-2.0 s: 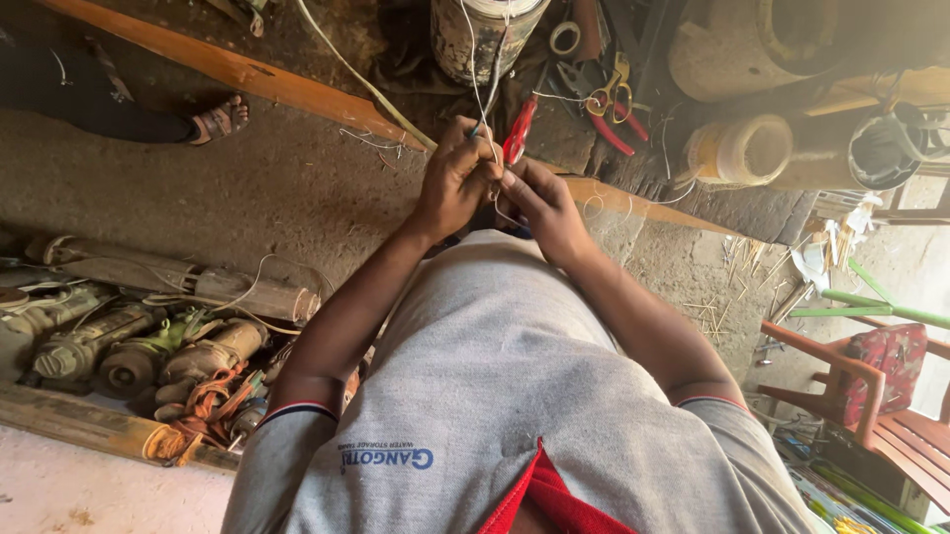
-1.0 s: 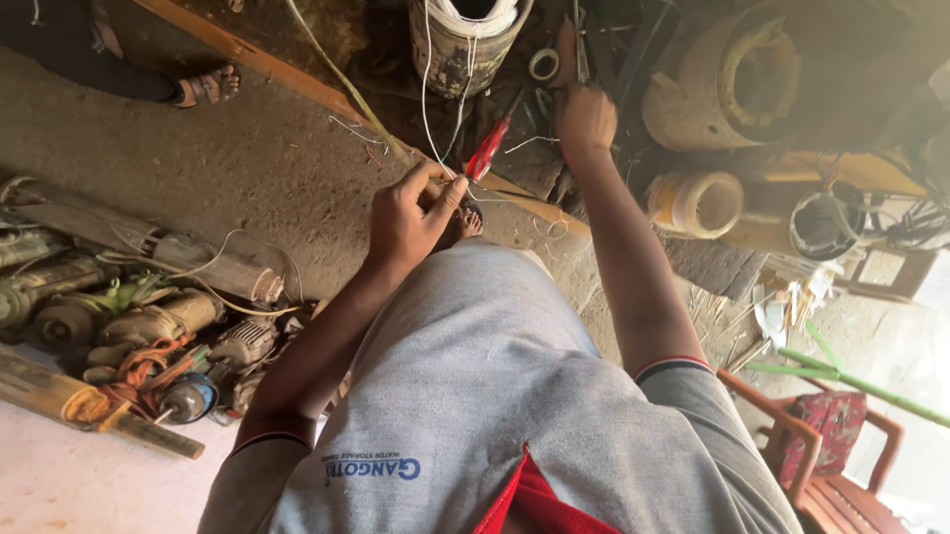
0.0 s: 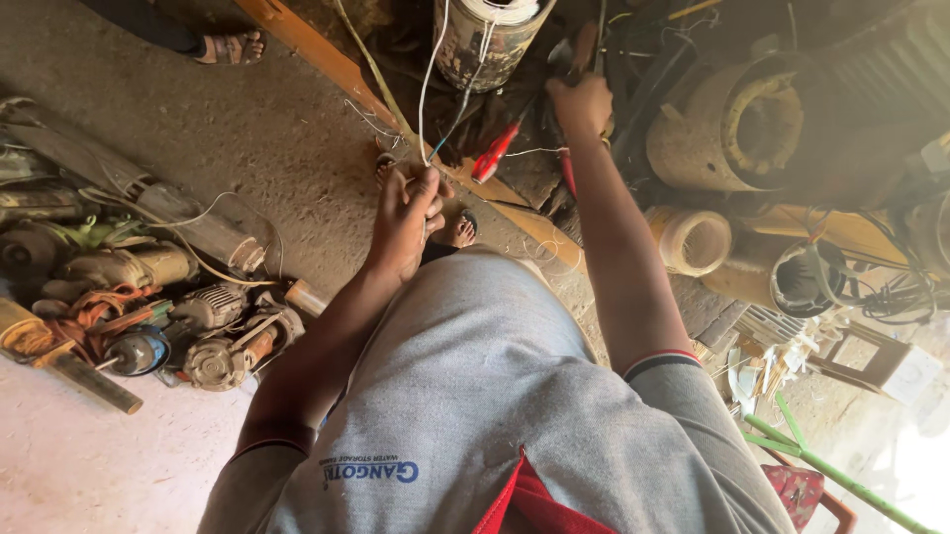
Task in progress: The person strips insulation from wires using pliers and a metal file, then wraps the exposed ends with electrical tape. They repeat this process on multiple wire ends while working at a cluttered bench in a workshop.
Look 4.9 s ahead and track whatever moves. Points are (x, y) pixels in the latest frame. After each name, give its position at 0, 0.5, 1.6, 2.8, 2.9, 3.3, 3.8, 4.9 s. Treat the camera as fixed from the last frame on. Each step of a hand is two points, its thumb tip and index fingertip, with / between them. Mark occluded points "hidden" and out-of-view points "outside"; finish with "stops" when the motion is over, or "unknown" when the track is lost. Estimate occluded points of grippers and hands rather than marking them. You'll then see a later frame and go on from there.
red-handled pliers: (567, 166) (567, 166) (567, 166) (567, 166) (567, 166) (554, 146) (553, 173) (466, 196)
motor lead wires and cable: (427, 160) (422, 163) (408, 154) (430, 156) (430, 156) (436, 136) (441, 132) (441, 126)
dark metal wire cutter: (594, 67) (582, 105) (437, 187) (565, 100) (530, 81) stops
left hand: (432, 174)/(429, 177) (426, 179)/(420, 176) (417, 178)/(408, 163) (376, 108)/(366, 84) (371, 91)/(357, 56) (440, 151)/(435, 146) (450, 164)/(447, 156) (440, 146)/(443, 140)
right hand: (556, 79)/(574, 79) (600, 120)/(580, 80) (445, 204)/(459, 191) (581, 109)/(576, 105) (566, 133)/(574, 132) (556, 175)/(576, 154) (600, 233)/(580, 207) (503, 220)/(512, 198)

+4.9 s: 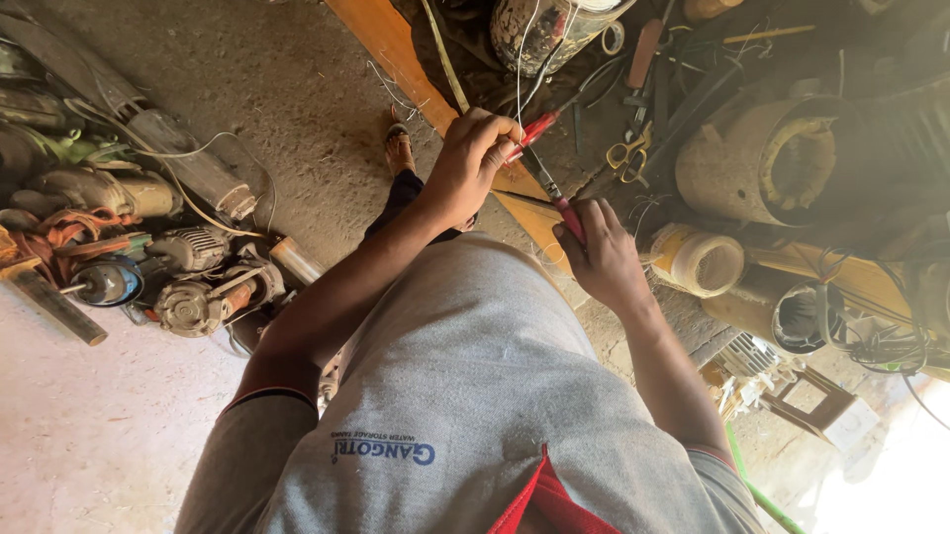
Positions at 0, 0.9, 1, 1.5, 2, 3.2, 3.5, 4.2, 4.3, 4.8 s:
red-handled pliers: (561, 205) (558, 186) (559, 196) (558, 196) (556, 193) (560, 218) (586, 217) (672, 183) (671, 175) (736, 208)
black electrical tape roll: (612, 37) (612, 37) (612, 37) (612, 37) (612, 37) (612, 37) (612, 37) (612, 37) (612, 37) (610, 63)
motor lead wires and cable: (518, 122) (518, 117) (525, 119) (511, 112) (508, 102) (505, 110) (504, 109) (498, 130) (485, 129) (488, 124)
left hand: (510, 141)/(513, 135) (524, 126)/(515, 131) (525, 126)/(515, 128) (514, 119)/(506, 127) (515, 120)/(502, 124) (511, 129)/(498, 132) (515, 129)/(499, 129) (503, 160)/(488, 147) (496, 148)/(479, 140) (497, 151)/(484, 123)
right hand: (557, 227)/(568, 205) (562, 225)/(583, 185) (555, 224)/(565, 188) (563, 219)/(577, 190) (551, 215)/(565, 187) (552, 233)/(555, 217) (549, 212)/(561, 194) (608, 184)/(628, 170) (609, 176)/(637, 161) (627, 54)/(621, 29)

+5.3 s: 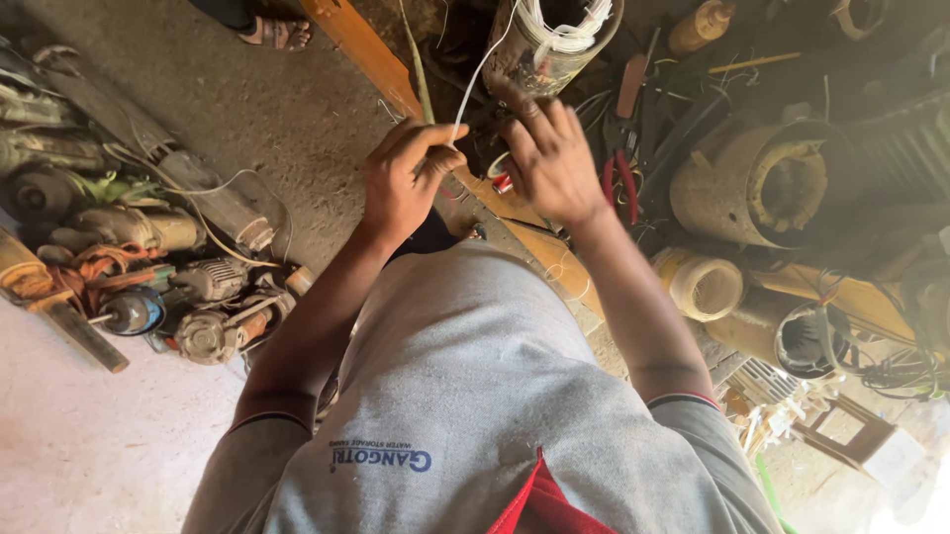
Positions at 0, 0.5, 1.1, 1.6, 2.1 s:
black electrical tape roll: (603, 93) (623, 127) (634, 169) (540, 193) (522, 205)
motor lead wires and cable: (454, 133) (508, 138) (525, 168) (497, 175) (501, 174)
left hand: (461, 149)/(454, 126) (493, 153)/(493, 146) (498, 185)/(500, 148) (482, 190)/(490, 176) (501, 206)/(501, 190)
right hand: (513, 155)/(516, 128) (596, 117)/(565, 129) (623, 152)/(601, 159) (542, 219)/(531, 191) (507, 236)/(520, 218)

